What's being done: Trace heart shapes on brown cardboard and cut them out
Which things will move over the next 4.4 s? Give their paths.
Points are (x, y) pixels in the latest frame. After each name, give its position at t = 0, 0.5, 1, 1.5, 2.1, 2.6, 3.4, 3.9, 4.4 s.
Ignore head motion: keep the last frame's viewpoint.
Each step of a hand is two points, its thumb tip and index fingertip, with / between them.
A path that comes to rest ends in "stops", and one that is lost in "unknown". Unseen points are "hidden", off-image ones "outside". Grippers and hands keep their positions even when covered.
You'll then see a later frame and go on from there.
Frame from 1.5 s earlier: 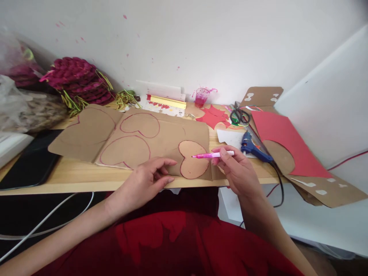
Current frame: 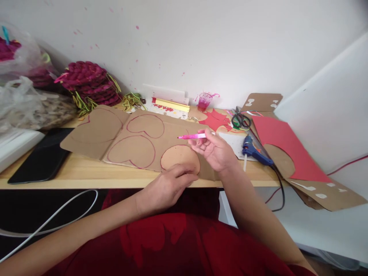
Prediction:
pink and white marker pen: (194, 136) (207, 146) (205, 148) (204, 146) (203, 147) (203, 149) (203, 150) (203, 150) (208, 147)
left hand: (188, 182)/(200, 180) (176, 169)/(178, 154) (172, 171)/(176, 151) (172, 171)/(176, 154) (173, 171)/(177, 158) (173, 172)/(178, 164) (170, 171)/(176, 166) (170, 172)/(176, 171) (170, 173)/(177, 171)
right hand: (206, 127)/(201, 133) (219, 140)/(213, 143) (216, 142)/(211, 144) (215, 140)/(210, 143) (213, 139)/(209, 143) (213, 143)/(209, 145) (212, 142)/(209, 146) (213, 143)/(208, 146) (219, 141)/(216, 145)

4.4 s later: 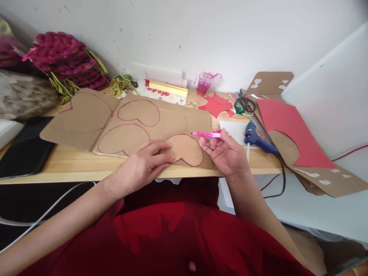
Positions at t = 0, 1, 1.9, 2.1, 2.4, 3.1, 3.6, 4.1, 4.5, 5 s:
pink and white marker pen: (208, 134) (208, 138) (207, 140) (207, 140) (207, 140) (206, 141) stops
left hand: (167, 163)/(174, 161) (170, 155)/(176, 159) (170, 162)/(177, 162) (169, 162)/(175, 162) (170, 162)/(175, 161) (170, 162)/(178, 162) (165, 160)/(177, 159) (170, 162)/(176, 159) (169, 162)/(177, 161) (175, 158)/(179, 156)
right hand: (221, 128)/(216, 132) (221, 131)/(216, 134) (219, 134)/(213, 136) (218, 135)/(213, 136) stops

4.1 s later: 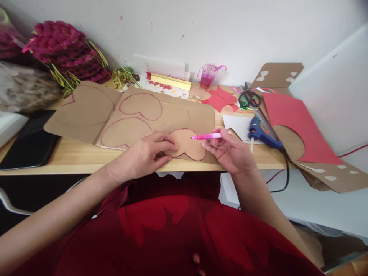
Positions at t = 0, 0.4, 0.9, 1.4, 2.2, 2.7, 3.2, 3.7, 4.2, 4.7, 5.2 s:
pink and white marker pen: (208, 136) (207, 137) (207, 137) (221, 127) (218, 58) (218, 60) (230, 61) (205, 114) (201, 118) (200, 119) (204, 121)
left hand: (172, 155)/(179, 153) (172, 155)/(179, 155) (178, 152)/(182, 151) (174, 153)/(190, 150) (174, 159)/(190, 148) (178, 158)/(190, 149) (177, 157)/(190, 148) (176, 157)/(193, 145) stops
right hand: (219, 128)/(216, 132) (219, 128)/(215, 132) (220, 128)/(215, 132) (237, 117)/(231, 122) (218, 51)/(217, 61) (216, 51)/(217, 61) (238, 37)/(230, 57) (203, 107)/(206, 114) (199, 112)/(200, 117) (198, 113)/(200, 118) (202, 116)/(203, 120)

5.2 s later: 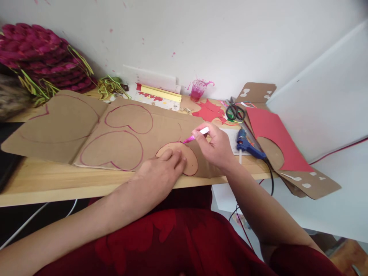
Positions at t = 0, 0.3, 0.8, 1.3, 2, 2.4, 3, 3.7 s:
pink and white marker pen: (196, 136) (192, 135) (197, 136) (206, 145) (212, 169) (211, 178) (211, 175) (213, 160)
right hand: (194, 132)/(195, 135) (189, 129)/(190, 134) (195, 132)/(195, 136) (205, 140)/(204, 145) (209, 166)/(209, 170) (208, 176)/(208, 180) (208, 171)/(207, 177) (212, 151)/(214, 156)

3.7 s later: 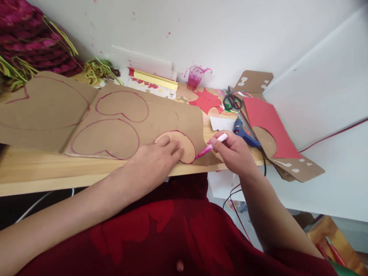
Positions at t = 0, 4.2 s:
pink and white marker pen: (211, 147) (171, 173)
left hand: (164, 159)/(179, 151) (175, 152)/(175, 157)
right hand: (210, 139)/(211, 144) (166, 175)/(163, 178)

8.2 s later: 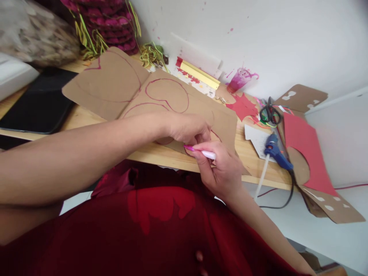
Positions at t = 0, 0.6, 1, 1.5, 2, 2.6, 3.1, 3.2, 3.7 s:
pink and white marker pen: (200, 152) (208, 162) (214, 166) (206, 162) (256, 137) (194, 132) (189, 123) (190, 119) (187, 128)
right hand: (195, 152)/(194, 151) (204, 163)/(202, 162) (209, 166)/(208, 165) (202, 164)/(200, 163) (270, 128)/(260, 133) (188, 126)/(192, 132) (182, 116)/(191, 122) (184, 112)/(192, 118) (179, 122)/(188, 128)

